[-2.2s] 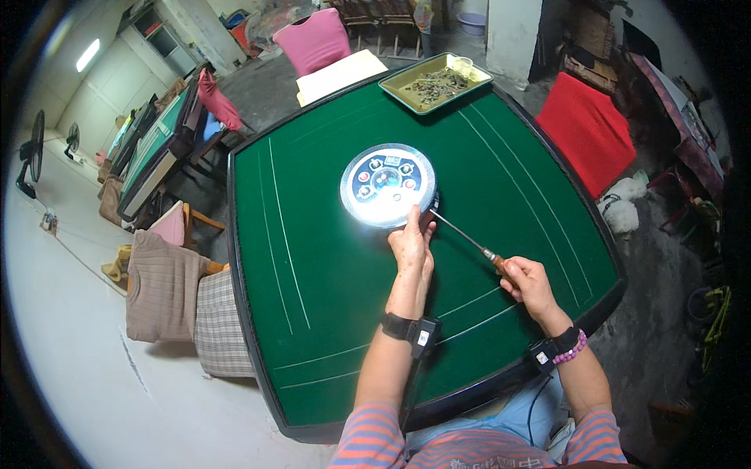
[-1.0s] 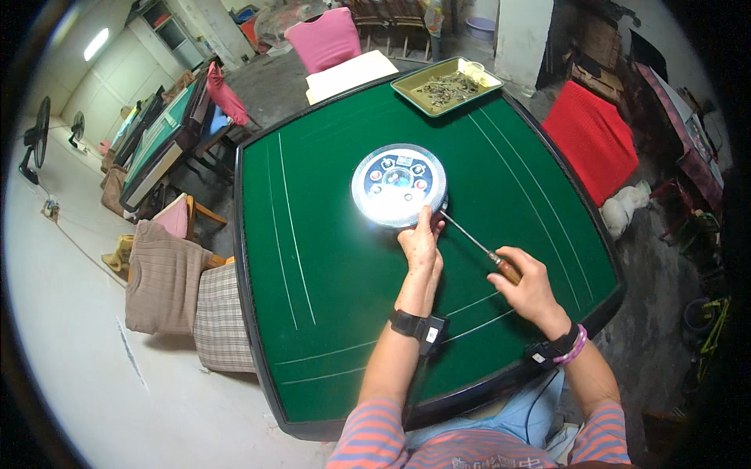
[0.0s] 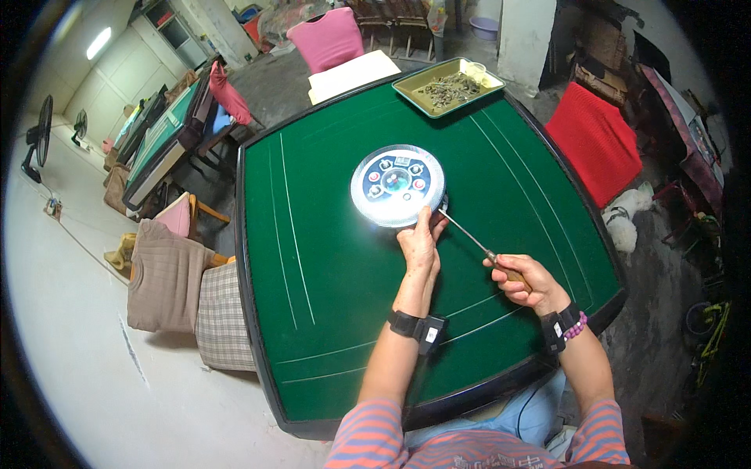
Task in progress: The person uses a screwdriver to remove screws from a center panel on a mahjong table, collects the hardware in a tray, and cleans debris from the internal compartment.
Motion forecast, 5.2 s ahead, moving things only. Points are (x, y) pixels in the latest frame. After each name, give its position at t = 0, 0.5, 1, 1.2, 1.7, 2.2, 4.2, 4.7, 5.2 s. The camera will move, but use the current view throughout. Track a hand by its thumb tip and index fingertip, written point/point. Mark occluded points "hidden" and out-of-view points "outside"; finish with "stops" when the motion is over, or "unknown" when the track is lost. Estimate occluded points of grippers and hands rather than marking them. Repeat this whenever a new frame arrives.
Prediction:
right hand: (500, 255)/(489, 264) (498, 274)/(501, 253) (505, 259)/(493, 262) (494, 273)/(498, 254) (500, 259)/(490, 264) (494, 267)/(497, 253) (493, 257)/(482, 266) (494, 265)/(490, 248) (496, 258)/(483, 264)

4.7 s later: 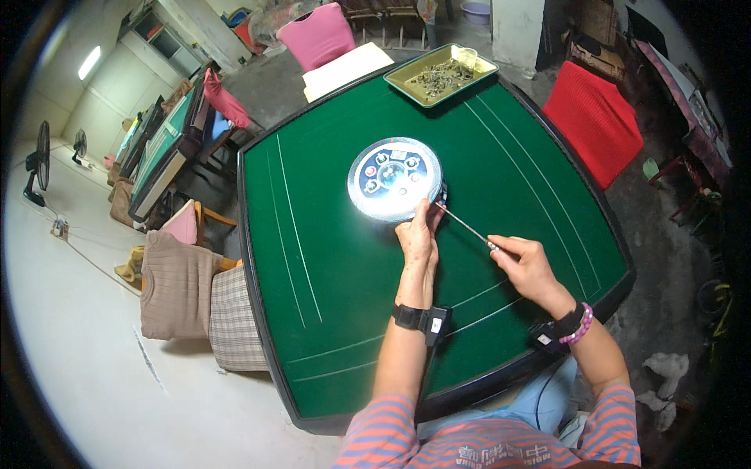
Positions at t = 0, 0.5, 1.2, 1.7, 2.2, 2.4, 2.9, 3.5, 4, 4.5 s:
wooden-handled screwdriver: (482, 239) (482, 247) (520, 239) stops
left hand: (424, 198)/(420, 192) (418, 197)/(418, 192) (370, 201)/(365, 222) (350, 201)/(354, 203) (374, 198)/(377, 199) (382, 195)/(385, 203) (389, 202)/(383, 194) (390, 206)/(382, 206) (386, 210)/(380, 207) (372, 208)/(378, 189)
right hand: (496, 254)/(491, 238) (497, 247)/(485, 253) (530, 261)/(532, 246) (503, 226)/(501, 208) (456, 177)/(456, 180) (470, 173)/(472, 174) (501, 144)/(495, 167) (498, 142)/(504, 166) (496, 146)/(503, 167) (500, 146)/(510, 167)

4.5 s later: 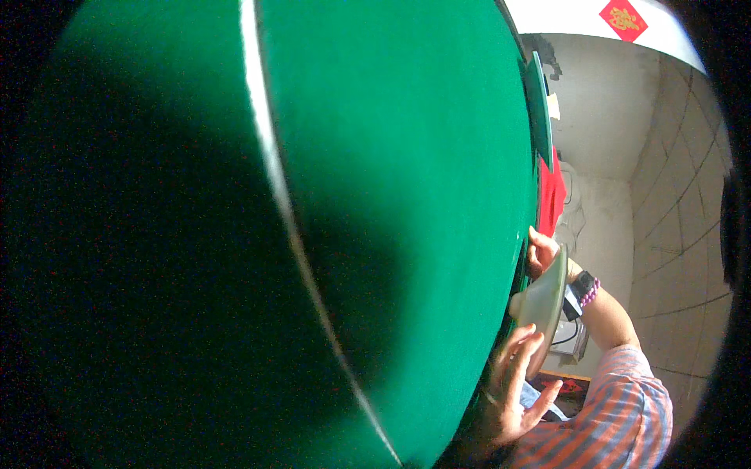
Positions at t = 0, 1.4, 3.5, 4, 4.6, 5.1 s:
left hand: (557, 377)/(538, 328) (531, 371)/(512, 337) unknown
right hand: (531, 227)/(533, 258) (515, 231)/(517, 264) (660, 241)/(660, 237) (664, 165)/(664, 162) (630, 94)/(629, 97) (553, 39)/(545, 38)

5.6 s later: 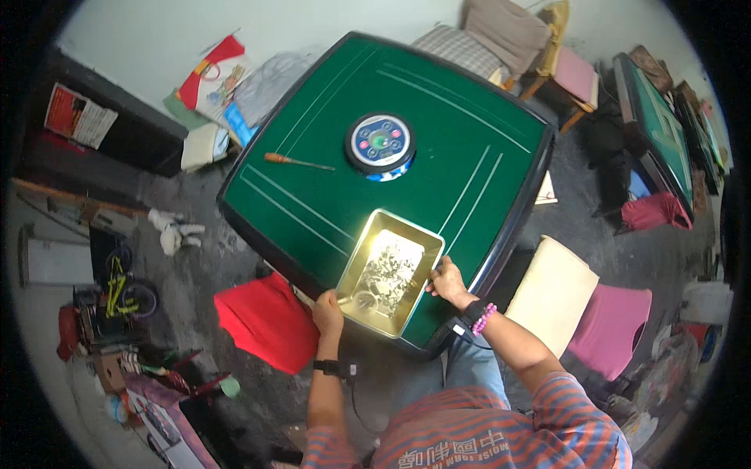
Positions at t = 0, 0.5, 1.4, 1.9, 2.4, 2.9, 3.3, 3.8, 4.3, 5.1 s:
gold metal tray of screws: (388, 273) (368, 253) (365, 255) (365, 255) (365, 255) (365, 255) (371, 253) (377, 257) stops
left hand: (333, 290)/(333, 286) (371, 231)/(367, 226) (368, 248)/(368, 244) (375, 260)/(374, 255) (374, 287)/(369, 282) (434, 368)/(428, 367) (437, 325)/(432, 321) (437, 319)/(432, 317) stops
right hand: (432, 267)/(436, 263) (417, 262)/(418, 256) (564, 129)/(552, 128) unknown

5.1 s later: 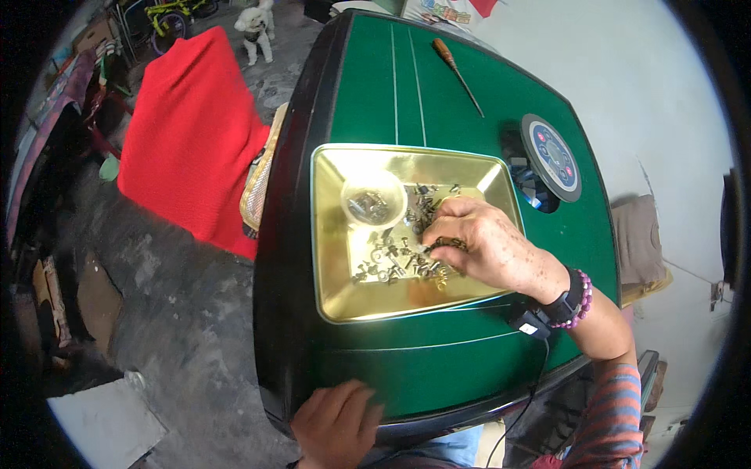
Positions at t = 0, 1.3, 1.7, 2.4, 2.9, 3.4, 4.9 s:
gold metal tray of screws: (414, 231) (414, 231) (414, 231) (418, 233) (415, 199) stops
small metal screw: (427, 250) (426, 381) (435, 417) hidden hidden hidden hidden
left hand: (375, 404)/(368, 393) (376, 396)/(377, 384) (414, 423)/(423, 418) outside (420, 400)/(416, 394) (377, 376)/(376, 373) (541, 217)/(536, 219)
right hand: (445, 251)/(438, 240) (440, 374)/(424, 376) (446, 429)/(432, 432) (488, 308)/(485, 292) (479, 243)/(480, 219) (461, 99)/(458, 102) (464, 452)/(452, 449)

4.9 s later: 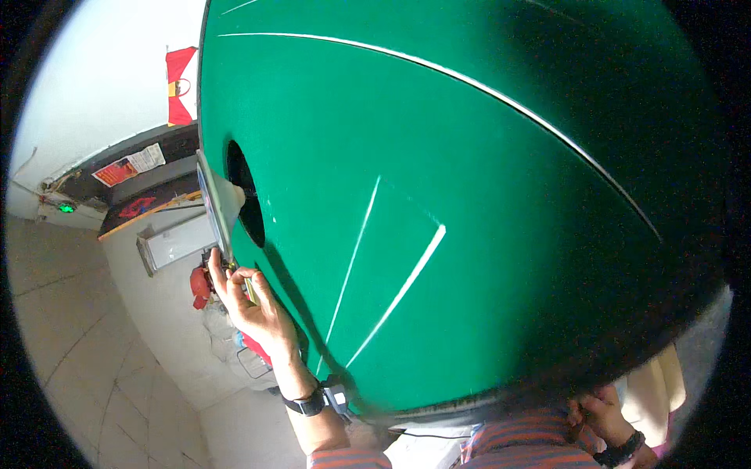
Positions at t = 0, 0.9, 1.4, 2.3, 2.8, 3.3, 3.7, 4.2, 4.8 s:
wooden-handled screwdriver: hidden hidden (515, 437) (486, 434) (458, 423) (344, 325) (316, 302) (304, 297) (299, 267)
small metal screw: hidden hidden hidden (326, 383) (314, 364) (259, 260) (239, 239) (241, 235) (244, 229)
left hand: (251, 274)/(256, 277) (242, 285)/(246, 282) (294, 355)/(308, 349) (312, 386)/(325, 369) (300, 363)/(316, 345) (247, 265)/(254, 259) (231, 248)/(242, 236) (226, 249)/(242, 226) (221, 248)/(242, 223)
right hand: (585, 392)/(576, 385) (631, 356)/(627, 339) (550, 455)/(540, 430) (521, 451)/(504, 428) (515, 444)/(485, 420) (395, 396)/(369, 329) (365, 345)/(345, 280) (335, 338)/(326, 286) (329, 316)/(308, 258)

